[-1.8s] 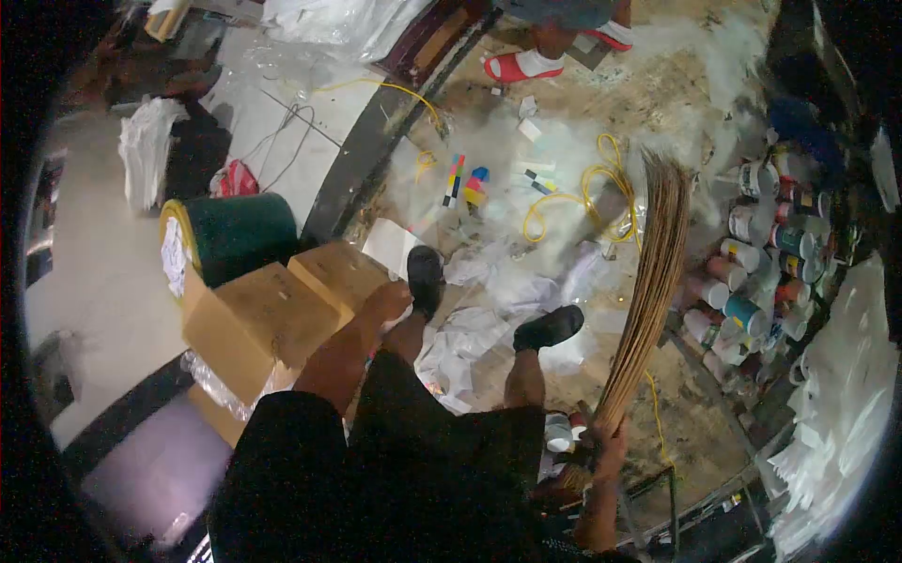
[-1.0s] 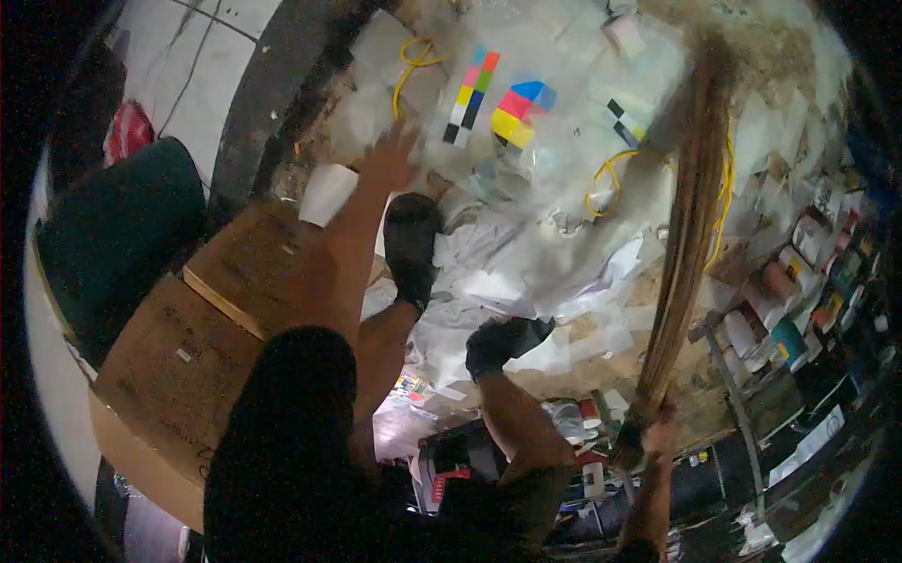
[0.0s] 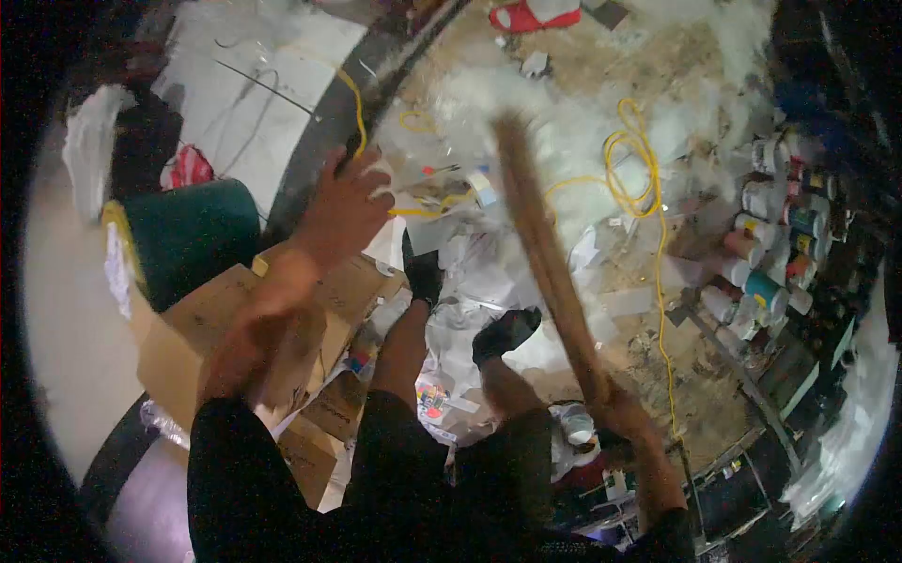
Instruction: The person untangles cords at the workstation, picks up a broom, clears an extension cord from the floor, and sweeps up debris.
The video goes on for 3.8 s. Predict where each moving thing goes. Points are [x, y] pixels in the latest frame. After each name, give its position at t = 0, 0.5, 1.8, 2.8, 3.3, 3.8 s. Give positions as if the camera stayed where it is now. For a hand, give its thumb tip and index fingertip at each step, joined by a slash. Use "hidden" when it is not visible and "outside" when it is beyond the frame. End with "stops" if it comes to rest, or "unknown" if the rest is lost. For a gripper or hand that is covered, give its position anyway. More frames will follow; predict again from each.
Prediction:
brown stick broom: [558, 293] [691, 433] [304, 313] [625, 402] [606, 338] [578, 395]
yellow extension cord: [458, 201] [470, 310] [518, 140] stops
right hand: [591, 403]/[606, 370] [662, 554]/[680, 517] [364, 435]/[360, 382] [676, 461]/[693, 403] [672, 410]/[657, 355] [632, 450]/[620, 402]

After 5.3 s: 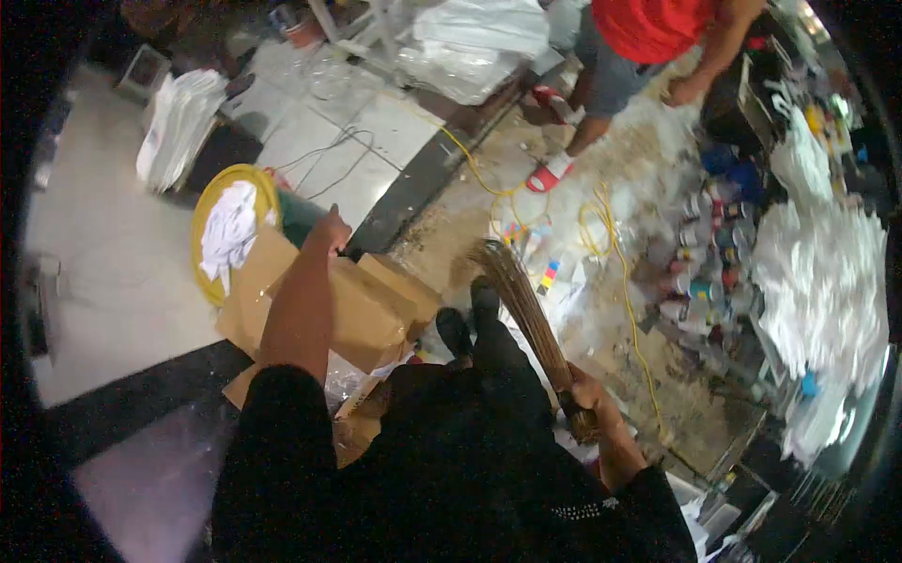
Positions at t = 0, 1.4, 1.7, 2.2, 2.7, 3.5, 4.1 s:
brown stick broom: [538, 335] [622, 304] [609, 303] [574, 313] [569, 280] [602, 342] [598, 359]
left hand: [336, 245]/[340, 236] [397, 303]/[402, 293] [408, 198]/[405, 189] [336, 167]/[335, 166] [333, 180]/[336, 177] [384, 192]/[383, 195] [427, 308]/[427, 304]
right hand: [564, 383]/[563, 362] [632, 353]/[632, 345] [623, 351]/[620, 349] [571, 343]/[578, 340] [559, 315]/[565, 316] [597, 383]/[599, 377] [585, 394]/[583, 398]

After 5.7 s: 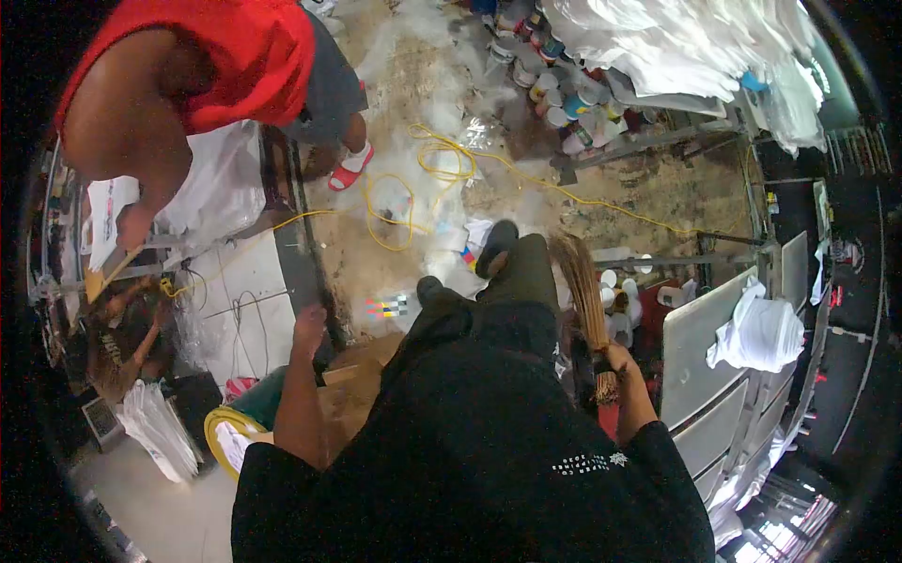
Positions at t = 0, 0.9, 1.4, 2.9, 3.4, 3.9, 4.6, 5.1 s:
brown stick broom: [589, 310] [553, 274] [549, 332] [521, 392] [509, 413] [522, 379] [524, 391] [546, 374]
left hand: [319, 308]/[322, 304] [419, 400]/[414, 393] [466, 431]/[464, 427] [389, 411]/[385, 404] [379, 428]/[377, 421] [383, 419]/[382, 413] [396, 415]/[394, 409] [438, 425]/[437, 420]
right hand: [599, 346]/[596, 339] [578, 301]/[573, 303] [590, 342]/[592, 344] [568, 407]/[562, 405] [558, 427]/[549, 419] [575, 403]/[568, 398] [581, 405]/[572, 401] [606, 380]/[596, 378]

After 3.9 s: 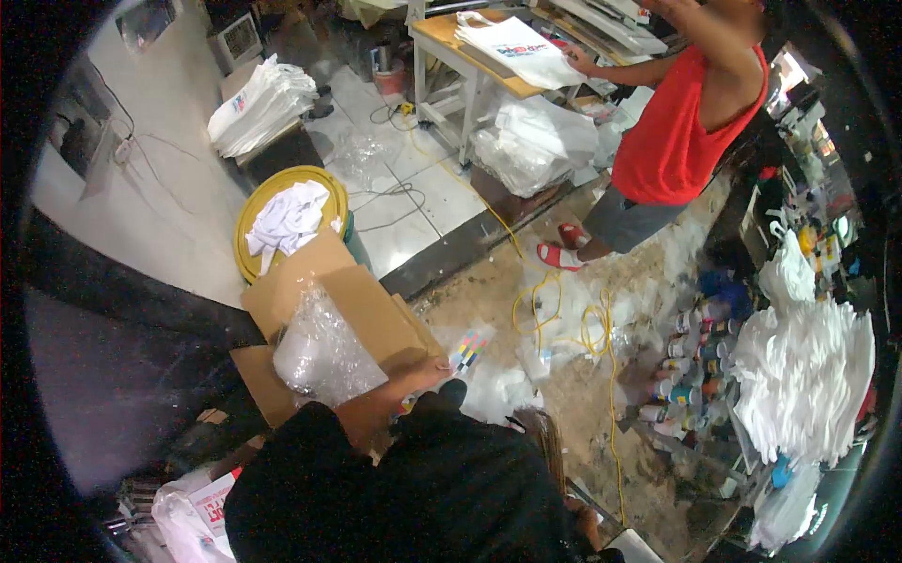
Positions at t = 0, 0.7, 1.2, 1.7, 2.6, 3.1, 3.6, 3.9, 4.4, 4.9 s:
brown stick broom: [554, 462] [561, 465] [576, 473] [593, 473] [564, 353] [583, 381] [598, 436] [596, 459] [579, 466] [556, 470]
left hand: [452, 370]/[449, 366] [464, 380]/[460, 376] [487, 420]/[479, 418] [441, 322]/[432, 307] [401, 218]/[398, 207] [411, 211]/[407, 210] [419, 250]/[418, 252] [438, 292]/[434, 297] [477, 424]/[475, 407] [430, 416]/[425, 400]
right hand: [562, 509]/[560, 503] [580, 508]/[575, 502] [596, 512]/[590, 507] [615, 510]/[608, 506] [619, 360]/[612, 361] [613, 380]/[606, 382] [624, 470]/[616, 470] [623, 472]/[615, 471] [603, 481]/[595, 479] [572, 501]/[565, 497]

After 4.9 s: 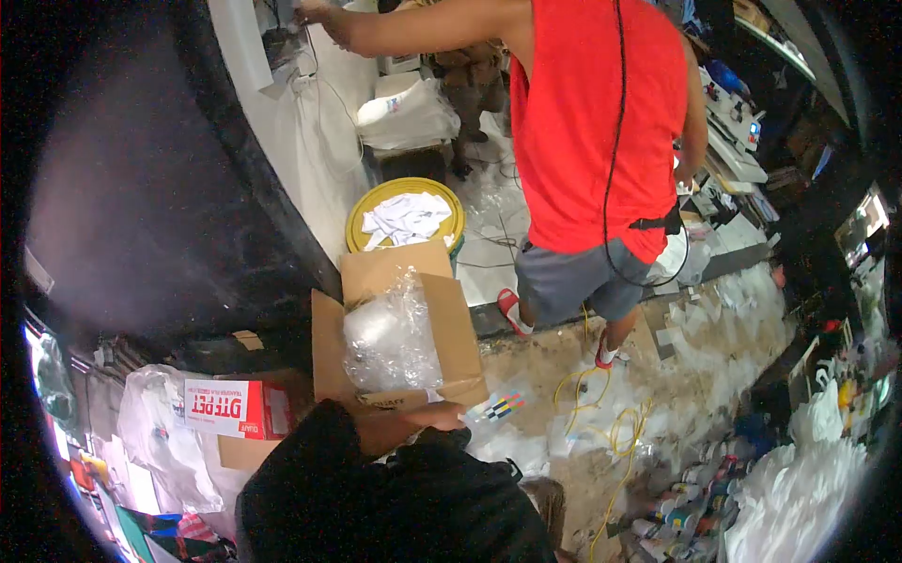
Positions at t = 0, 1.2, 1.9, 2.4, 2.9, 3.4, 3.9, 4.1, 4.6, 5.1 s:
brown stick broom: [550, 514] [523, 544] [595, 521] [628, 475] [628, 444] [617, 427] [632, 345] [632, 348] [619, 424] [626, 495]
left hand: [461, 424]/[462, 410] [504, 387]/[508, 378] [526, 397]/[524, 392] [498, 425]/[493, 415] [531, 390]/[527, 382] [533, 356]/[531, 354] [519, 350]/[517, 350] [518, 340]/[517, 345] [528, 363]/[525, 358] [526, 448]/[517, 447]
right hand: [551, 547]/[545, 542] outside [598, 550]/[586, 551] [639, 500]/[628, 513] [644, 478]/[634, 478] [639, 466]/[631, 466] [661, 375]/[652, 374] [661, 378]/[653, 377] [637, 459]/[627, 465] [629, 519]/[618, 521]

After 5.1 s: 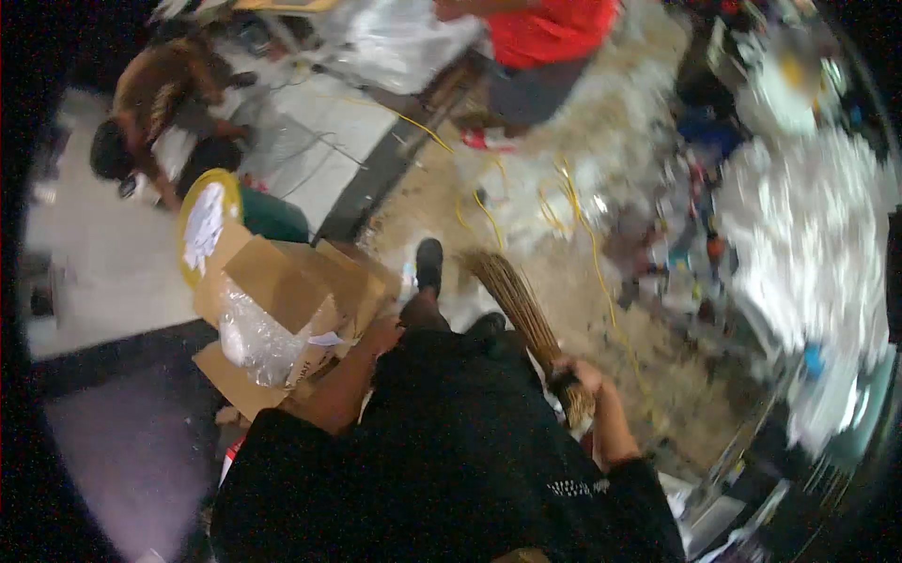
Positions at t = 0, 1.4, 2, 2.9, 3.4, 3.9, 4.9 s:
brown stick broom: [533, 327] [563, 347] [562, 343] [640, 373] [617, 391] [583, 404] [553, 427]
left hand: [406, 331]/[404, 332] [388, 214]/[386, 212] [419, 193]/[417, 191] [509, 298]/[505, 294] [522, 305]/[517, 301] [537, 230]/[535, 228] [695, 352]/[693, 347]
right hand: [556, 357]/[546, 361] [549, 382]/[545, 376] [544, 370]/[543, 373] [633, 381]/[624, 380] [605, 382]/[603, 385] [563, 412]/[558, 414] [535, 439]/[532, 434]

